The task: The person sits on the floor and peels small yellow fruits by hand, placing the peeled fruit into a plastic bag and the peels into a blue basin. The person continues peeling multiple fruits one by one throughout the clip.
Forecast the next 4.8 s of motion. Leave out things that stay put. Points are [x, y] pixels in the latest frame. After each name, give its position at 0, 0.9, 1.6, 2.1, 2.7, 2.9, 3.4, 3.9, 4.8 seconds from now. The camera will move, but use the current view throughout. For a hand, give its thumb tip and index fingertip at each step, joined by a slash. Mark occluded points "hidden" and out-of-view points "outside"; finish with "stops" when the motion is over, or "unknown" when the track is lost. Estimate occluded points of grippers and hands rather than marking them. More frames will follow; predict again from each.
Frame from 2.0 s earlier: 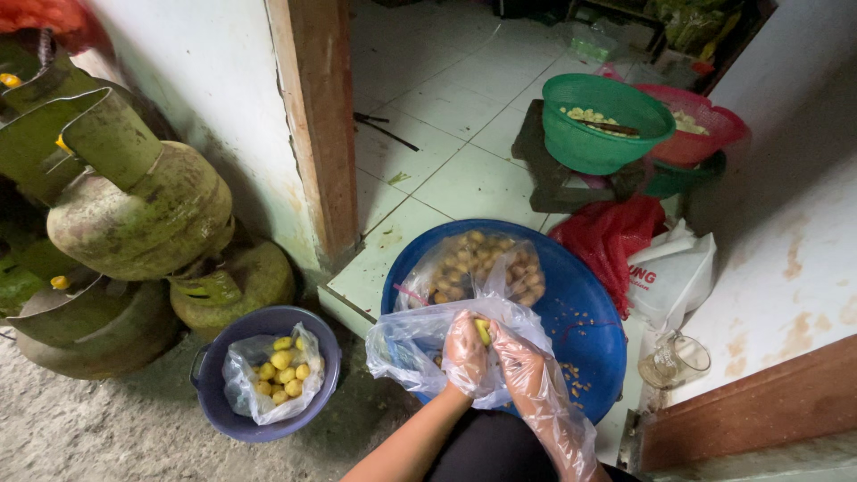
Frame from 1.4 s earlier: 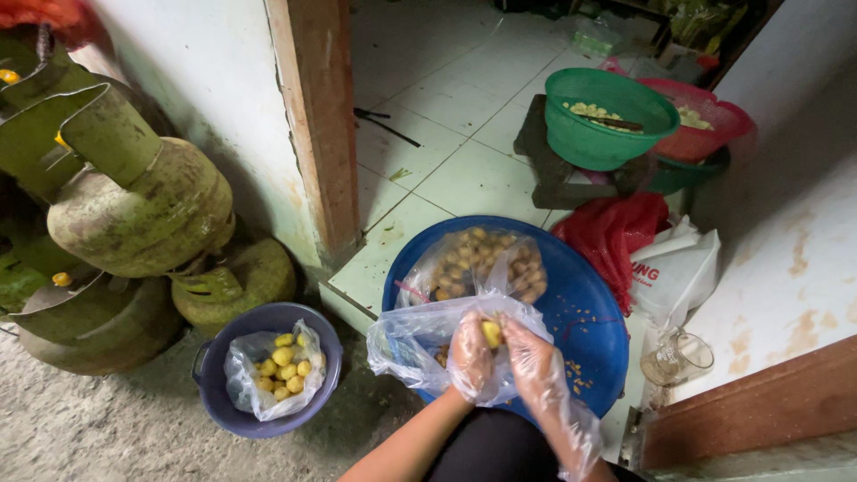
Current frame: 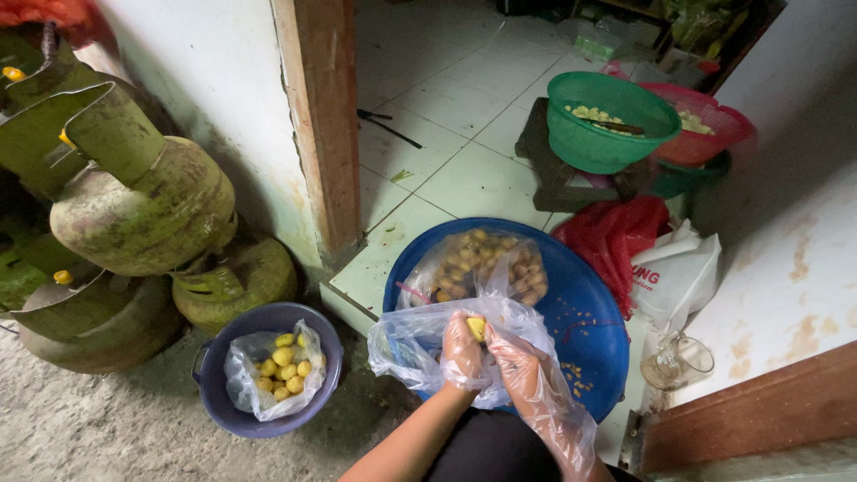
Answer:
left hand: [458, 315]/[478, 321] [459, 317]/[478, 321] [461, 314]/[484, 321] [482, 335]/[473, 324] [456, 314]/[466, 312] [462, 315]/[479, 322] [468, 318]/[486, 318] [478, 314]/[498, 313] [477, 315]/[500, 323]
right hand: [498, 353]/[494, 337] [501, 357]/[496, 344] [508, 344]/[502, 325] [514, 346]/[503, 330] [507, 347]/[506, 328] [505, 346]/[499, 323] [505, 342]/[496, 323] [513, 346]/[507, 323] [511, 359]/[506, 338]

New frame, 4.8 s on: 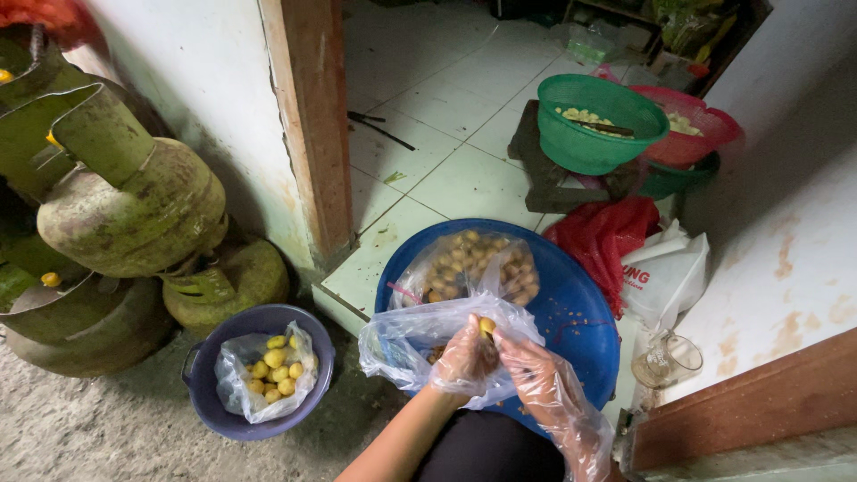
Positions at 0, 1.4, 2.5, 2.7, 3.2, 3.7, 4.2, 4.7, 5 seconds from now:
left hand: [470, 315]/[493, 323] [488, 329]/[501, 344] [457, 320]/[479, 333] [457, 320]/[481, 331] [472, 323]/[493, 337] [454, 322]/[476, 329] [469, 319]/[481, 326] [462, 317]/[477, 320] [460, 320]/[476, 326]
right hand: [504, 358]/[499, 338] [511, 344]/[504, 326] [492, 352]/[487, 336] [489, 353]/[484, 335] [499, 336]/[497, 328] [486, 357]/[479, 336] [492, 348]/[487, 331] [493, 357]/[490, 340] [489, 354]/[484, 339]

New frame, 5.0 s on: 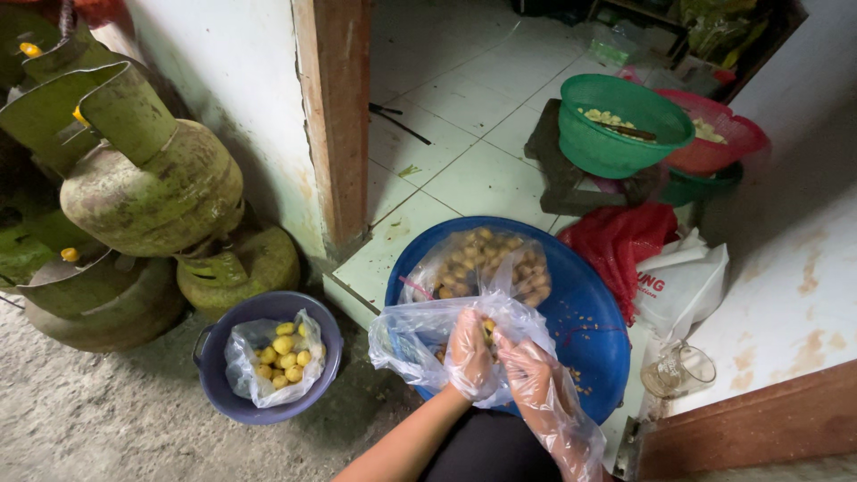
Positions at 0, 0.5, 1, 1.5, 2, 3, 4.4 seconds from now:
small yellow fruit: [489, 327] [488, 331] [489, 332] [485, 327] [491, 326] [493, 328] [518, 333]
left hand: [473, 318]/[489, 325] [476, 313]/[490, 323] [471, 313]/[491, 327] [475, 307]/[489, 319] [477, 315]/[498, 316] [480, 318]/[498, 324] [512, 333]/[521, 342]
right hand: [503, 354]/[499, 338] [518, 349]/[519, 333] [504, 353]/[503, 335] [515, 350]/[512, 335] [509, 352]/[504, 334] [509, 351]/[505, 334] [529, 333]/[524, 318]

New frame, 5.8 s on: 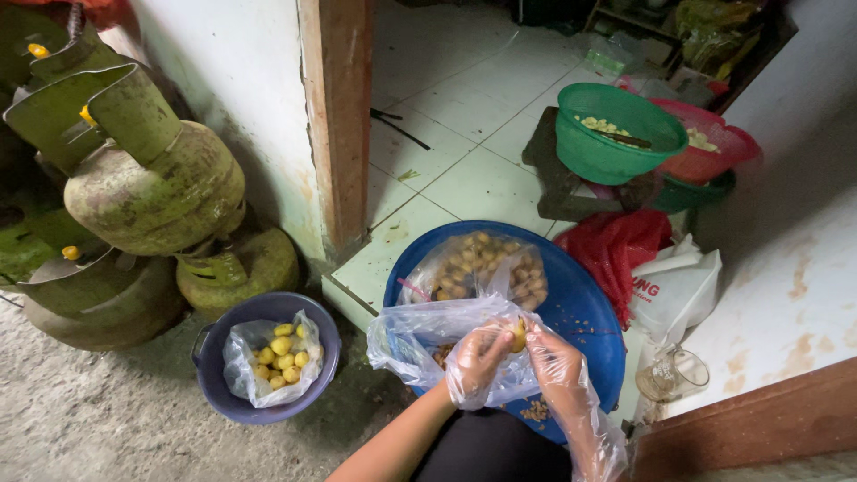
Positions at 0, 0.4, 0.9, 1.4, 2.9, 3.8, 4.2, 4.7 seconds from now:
small yellow fruit: [517, 335] [498, 325] [496, 328] [495, 329] [515, 342] [499, 329] [515, 342] [501, 331]
left hand: [508, 339]/[513, 347] [489, 323]/[501, 317] [483, 325]/[496, 322] [484, 323]/[498, 325] [506, 337]/[516, 346] [494, 326]/[504, 330] [510, 339]/[517, 352] [488, 328]/[504, 328]
right hand: [529, 342]/[525, 325] [517, 354]/[516, 333] [511, 352]/[508, 332] [514, 353]/[511, 333] [526, 345]/[523, 328] [514, 351]/[510, 330] [527, 336]/[522, 323] [519, 358]/[517, 339]

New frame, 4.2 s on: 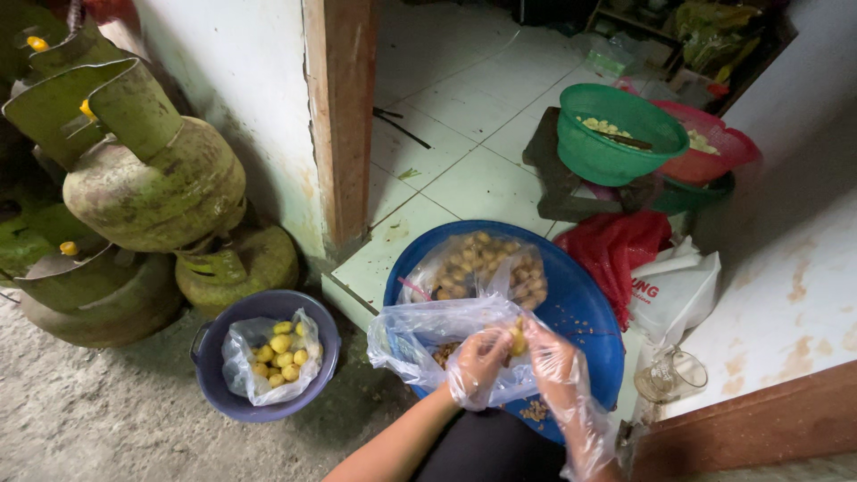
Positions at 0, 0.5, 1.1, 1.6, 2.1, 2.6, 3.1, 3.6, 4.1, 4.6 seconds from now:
small yellow fruit: [517, 339] [503, 327] [505, 330] [502, 337] [489, 344] [467, 331] [480, 330] [478, 325] [482, 323] [491, 318]
left hand: [512, 336]/[519, 348] [490, 325]/[506, 325] [496, 327]/[507, 332] [493, 329]/[499, 339] [481, 335]/[492, 343] [464, 319]/[474, 319] [467, 336]/[474, 330] [469, 324]/[476, 312] [476, 329]/[487, 319] [483, 336]/[491, 310]
right hand: [529, 333]/[525, 320] [522, 354]/[519, 336] [524, 347]/[519, 332] [519, 346]/[515, 335] [513, 348]/[504, 355] [513, 358]/[511, 336] [522, 353]/[516, 334] [526, 355]/[519, 331] [531, 343]/[520, 327] [511, 353]/[508, 332]

